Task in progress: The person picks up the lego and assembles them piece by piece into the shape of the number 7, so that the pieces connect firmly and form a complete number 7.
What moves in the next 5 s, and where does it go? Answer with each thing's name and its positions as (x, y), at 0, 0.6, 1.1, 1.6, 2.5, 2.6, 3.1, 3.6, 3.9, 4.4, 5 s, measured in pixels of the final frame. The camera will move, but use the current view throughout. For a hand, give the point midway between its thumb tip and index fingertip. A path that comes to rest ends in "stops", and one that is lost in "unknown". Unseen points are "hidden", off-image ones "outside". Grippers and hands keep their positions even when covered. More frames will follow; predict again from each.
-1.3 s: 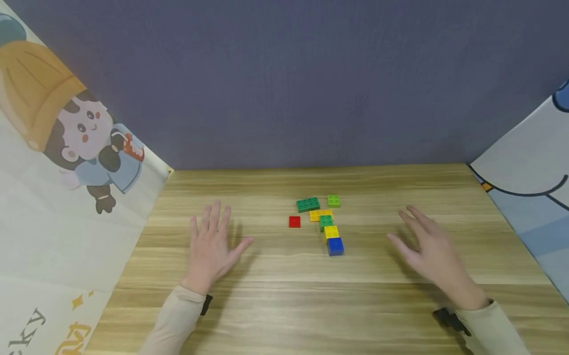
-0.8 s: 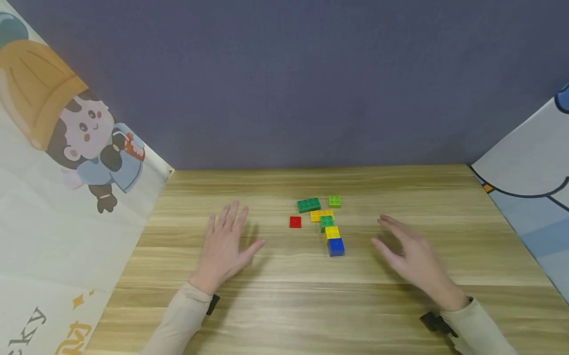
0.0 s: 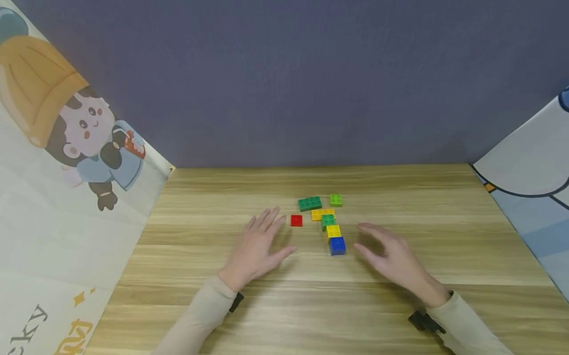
blue square lego brick: (337, 246) (337, 246) (337, 246) (337, 245) (337, 247) (338, 247) (341, 247) (345, 248) (347, 243) (351, 231) (353, 210)
yellow square lego brick: (333, 232) (333, 232) (333, 232) (332, 232) (329, 234) (329, 234) (329, 235) (329, 237) (329, 238) (335, 235) (340, 221)
left hand: (292, 234) (313, 237) (327, 236) (329, 234) (331, 234) (330, 235) (329, 236) (330, 237) (330, 238) (336, 235) (341, 222)
right hand: (361, 239) (352, 244) (346, 246) (340, 243) (341, 248) (340, 248) (345, 248) (349, 248) (351, 245) (355, 232) (356, 209)

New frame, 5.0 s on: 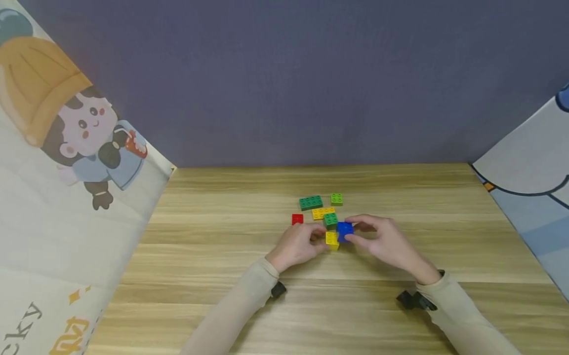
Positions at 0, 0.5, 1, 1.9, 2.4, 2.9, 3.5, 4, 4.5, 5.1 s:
blue square lego brick: (345, 232) (333, 246) (324, 259) (324, 259) (321, 265) stops
yellow square lego brick: (332, 241) (325, 257) (320, 273) (321, 274) (319, 280) stops
green square lego brick: (331, 221) (331, 221) (331, 221) (331, 221) (331, 221) (331, 221) (331, 221) (331, 221) (331, 221) (317, 248)
left hand: (333, 242) (327, 257) (322, 268) (322, 268) (321, 272) (323, 271) (322, 271) (322, 273) (316, 254) (320, 247)
right hand: (349, 232) (336, 247) (328, 261) (327, 262) (325, 268) stops

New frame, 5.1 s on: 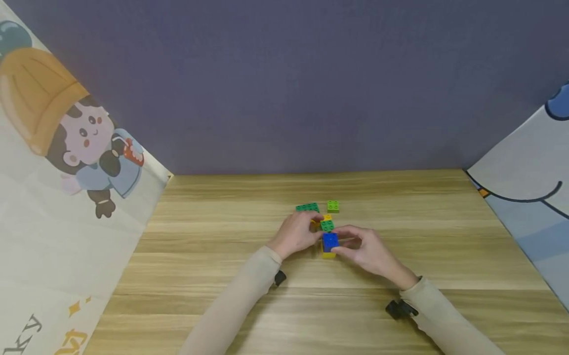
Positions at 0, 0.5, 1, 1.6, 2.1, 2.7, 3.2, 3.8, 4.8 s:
green square lego brick: (326, 226) (327, 226) (326, 226) (323, 225) (321, 223) (320, 221) (323, 212) (328, 225) (335, 227)
left hand: (327, 227) (328, 228) (328, 228) (325, 226) (323, 224) (322, 222) (325, 214) (330, 226) (336, 227)

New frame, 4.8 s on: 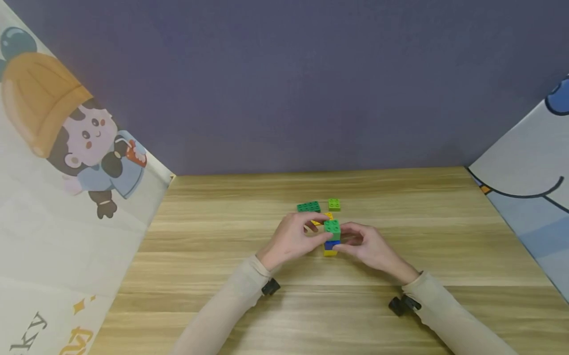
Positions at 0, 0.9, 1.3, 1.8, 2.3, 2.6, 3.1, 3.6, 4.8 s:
blue square lego brick: (332, 245) (327, 255) stops
green square lego brick: (333, 230) (330, 240) (331, 239) (330, 240) (330, 240) (331, 239) (334, 231) (333, 236) (330, 244)
left hand: (334, 230) (333, 241) (334, 241) (332, 242) (332, 242) (331, 242) (335, 237) (332, 244) (320, 253)

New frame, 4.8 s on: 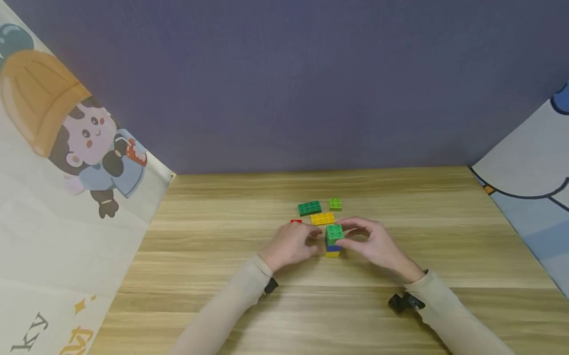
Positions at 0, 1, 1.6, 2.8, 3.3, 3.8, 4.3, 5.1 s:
left hand: (325, 243) (320, 231) (319, 223) (324, 220) (323, 220) (323, 219) (319, 219) (317, 220)

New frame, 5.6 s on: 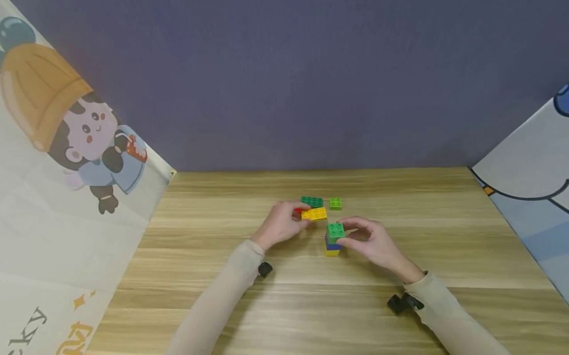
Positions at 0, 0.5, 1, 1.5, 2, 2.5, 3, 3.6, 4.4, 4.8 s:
long yellow lego plate: (314, 214) (309, 211) (311, 211) (314, 213) (317, 215) (323, 220) (326, 226) stops
left hand: (314, 216) (309, 215) (310, 215) (312, 217) (317, 219) (322, 224) (324, 229) (327, 231) stops

